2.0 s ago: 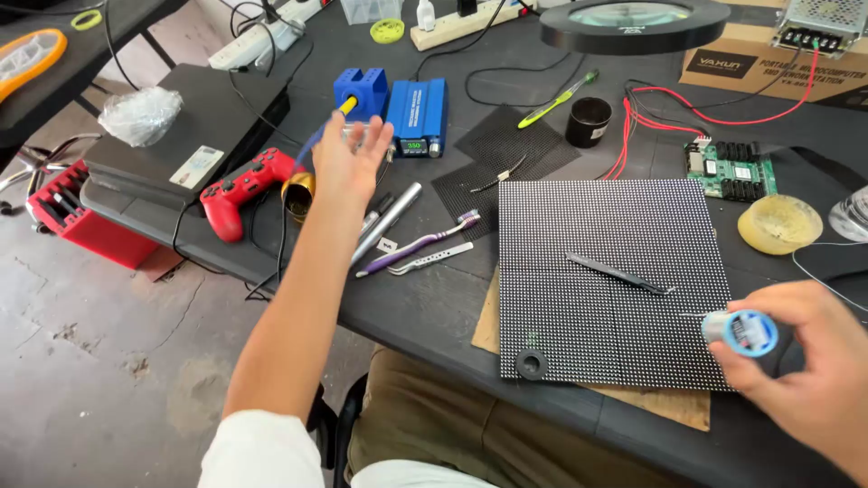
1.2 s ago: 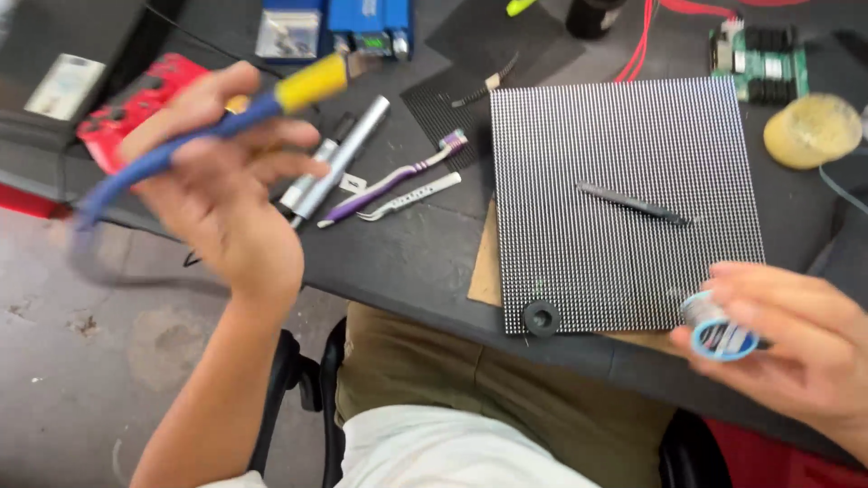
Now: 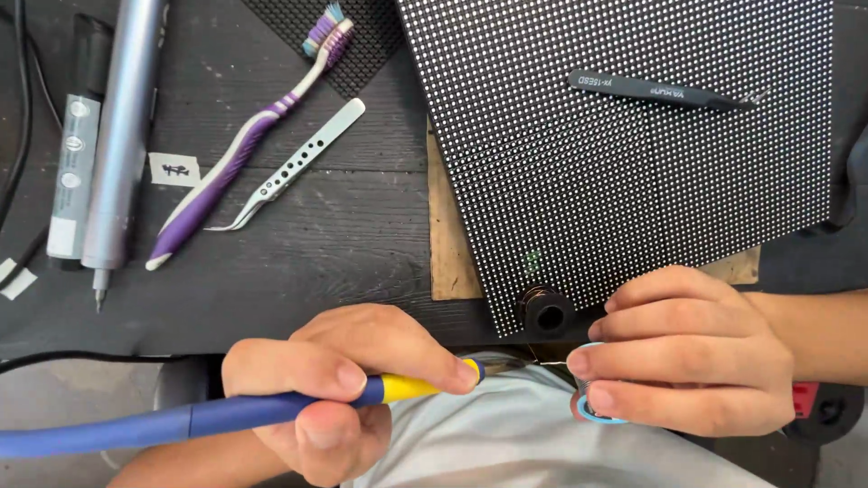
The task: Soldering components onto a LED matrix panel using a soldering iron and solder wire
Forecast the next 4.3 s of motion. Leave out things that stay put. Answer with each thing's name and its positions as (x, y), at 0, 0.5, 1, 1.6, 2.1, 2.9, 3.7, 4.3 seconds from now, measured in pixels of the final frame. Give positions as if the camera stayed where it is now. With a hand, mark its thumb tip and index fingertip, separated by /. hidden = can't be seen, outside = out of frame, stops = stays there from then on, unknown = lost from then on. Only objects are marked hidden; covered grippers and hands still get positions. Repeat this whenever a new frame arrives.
blue and yellow soldering iron: (355, 393) (369, 391) (373, 392) (378, 397) (378, 399) (383, 398) (369, 451) (364, 429)
light blue solder wire spool: (597, 389) (597, 386) (596, 384) (599, 385) (605, 386) (613, 386) outside outside
black curved tweezers: (659, 92) (659, 92) (659, 92) (659, 92) (659, 92) (659, 92) (659, 92) (719, 106)
left hand: (316, 421)/(340, 380) (326, 432)/(351, 380) (327, 426)/(354, 386) (335, 434)/(357, 387) (334, 437)/(357, 389) (332, 434)/(358, 392) outside/(350, 433) (319, 462)/(345, 408)
right hand: (603, 403)/(599, 392) (613, 401)/(597, 386) (620, 397)/(599, 385) (618, 396)/(600, 387) (619, 396)/(608, 387) (621, 402)/(622, 388) outside (739, 126)/(736, 95)

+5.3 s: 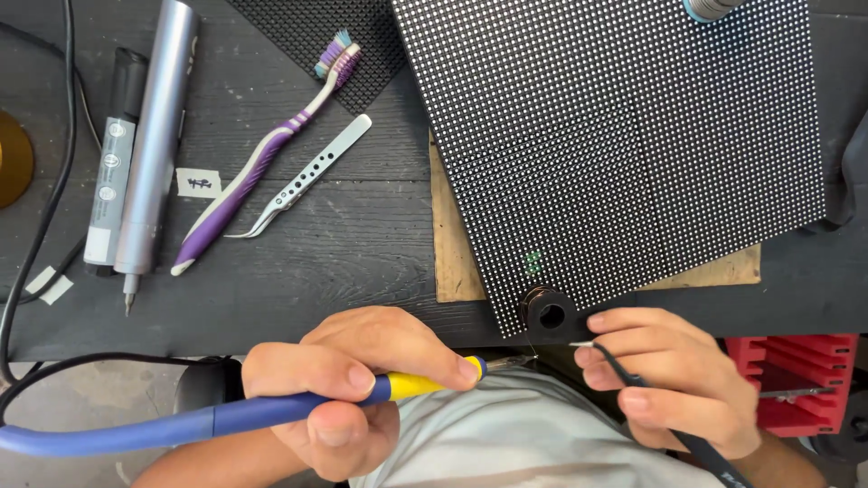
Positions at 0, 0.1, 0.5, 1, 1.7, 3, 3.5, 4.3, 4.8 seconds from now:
blue and yellow soldering iron: (366, 390) (370, 386) (377, 377) stops
black curved tweezers: (665, 415) (651, 416) (637, 417) (630, 416) (623, 414) stops
left hand: (327, 420)/(351, 379) (331, 418)/(354, 378) (335, 406)/(357, 369) (332, 405)/(354, 368) (339, 402)/(360, 365) (340, 409)/(362, 368) (342, 410)/(360, 367) (341, 405)/(365, 360) (333, 403)/(361, 364)
right hand: (636, 409)/(629, 399) (621, 406)/(608, 392) (612, 413)/(596, 389) (603, 405)/(594, 390) (572, 387)/(592, 392) (580, 393)/(594, 399) (555, 380)/(591, 397) (570, 387)/(590, 395) (586, 394)/(591, 397)

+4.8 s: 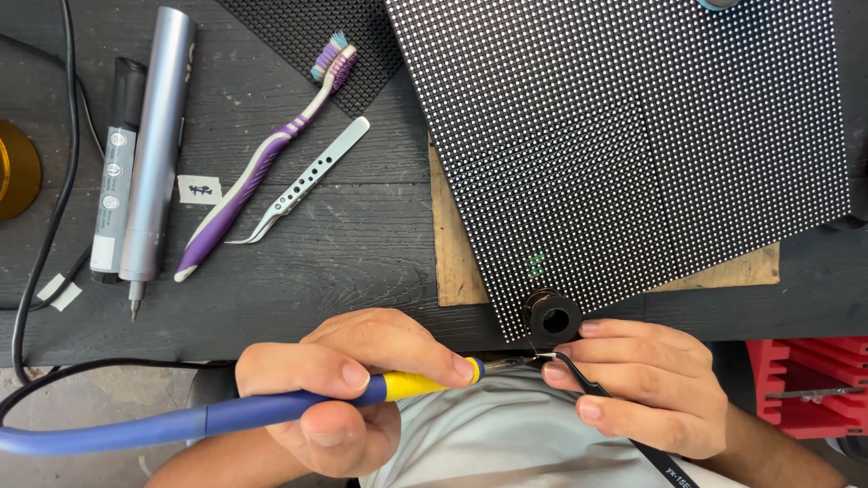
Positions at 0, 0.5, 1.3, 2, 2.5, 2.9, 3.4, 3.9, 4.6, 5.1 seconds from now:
right hand: (589, 403)/(594, 407) (590, 403)/(593, 405) (588, 405)/(592, 405) (578, 398)/(592, 407) (581, 399)/(594, 406) (571, 393)/(592, 405) (587, 404)/(593, 407) (589, 405)/(591, 405) (562, 389)/(590, 408) (561, 389)/(588, 407)

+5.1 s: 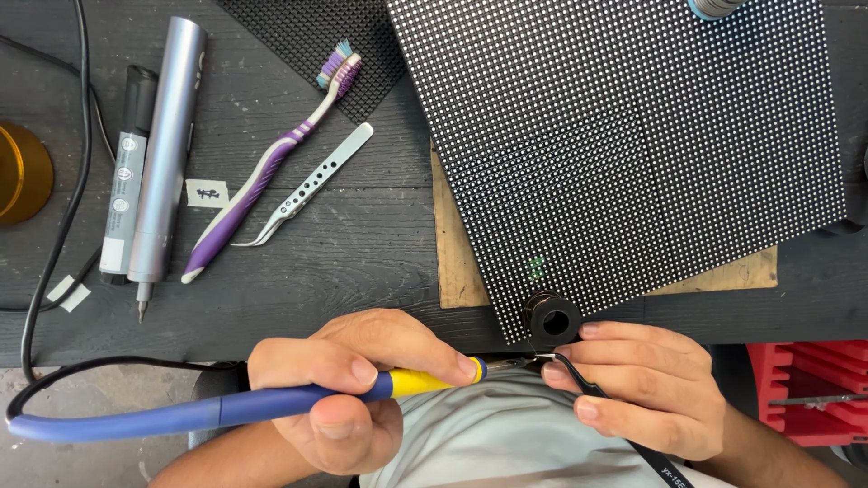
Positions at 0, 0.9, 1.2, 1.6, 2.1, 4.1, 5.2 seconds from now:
blue and yellow soldering iron: (370, 388) (371, 387) (371, 388) (371, 388) (371, 389) outside (242, 463)
black curved tweezers: (624, 432) (624, 433) (624, 433) (624, 433) (625, 433) outside (741, 200)
right hand: (561, 388)/(587, 406) (570, 393)/(587, 408) (564, 390)/(588, 406) (562, 390)/(589, 408) (576, 395)/(589, 408) outside (665, 240)/(612, 195)

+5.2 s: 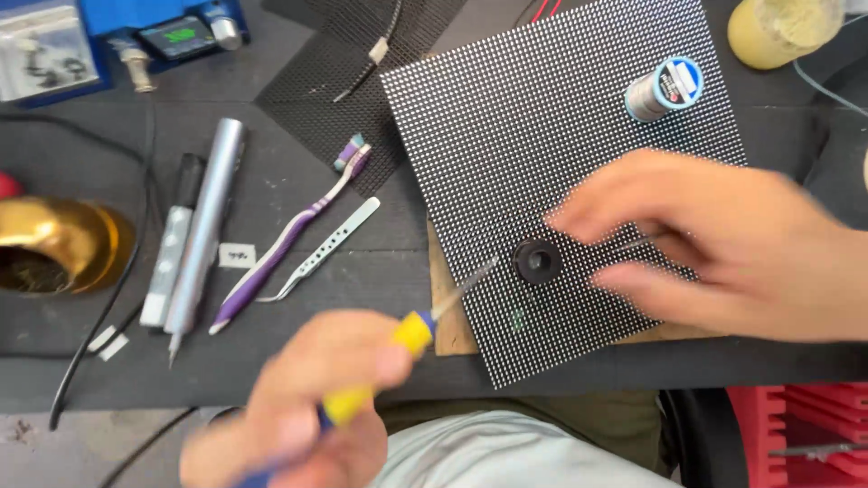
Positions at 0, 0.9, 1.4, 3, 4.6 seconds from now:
blue and yellow soldering iron: (325, 413) (380, 379) (390, 377) outside hidden
black curved tweezers: (665, 239) (648, 196) (599, 219) (603, 166) (611, 216)
left hand: (301, 473)/(294, 418) (354, 380)/(424, 344) (356, 375)/(435, 342) outside unknown
right hand: (617, 268)/(576, 236) (611, 233)/(583, 228) (566, 248)/(564, 228) (559, 209)/(558, 203) (568, 236)/(568, 236)

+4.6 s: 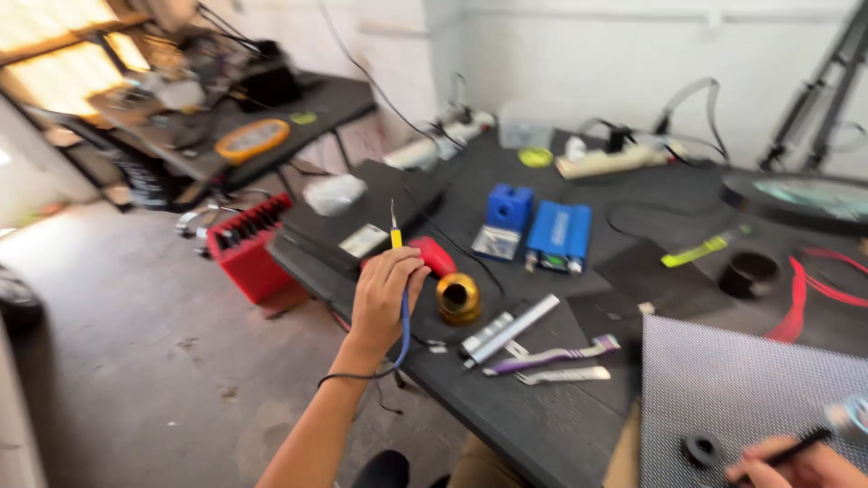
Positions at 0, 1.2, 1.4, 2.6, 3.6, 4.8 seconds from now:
blue and yellow soldering iron: (400, 268) (642, 422) (644, 425) (638, 425) (605, 423) outside
black curved tweezers: (784, 454) (761, 454) (762, 455) (765, 458) outside outside
left hand: (427, 270)/(424, 264) (690, 446)/(661, 438) (681, 440)/(664, 437) (678, 437)/(665, 435) (613, 426)/(623, 432) outside
right hand: (746, 452)/(746, 452) (732, 460)/(731, 451) (733, 461)/(732, 452) (740, 465)/(738, 460) outside outside

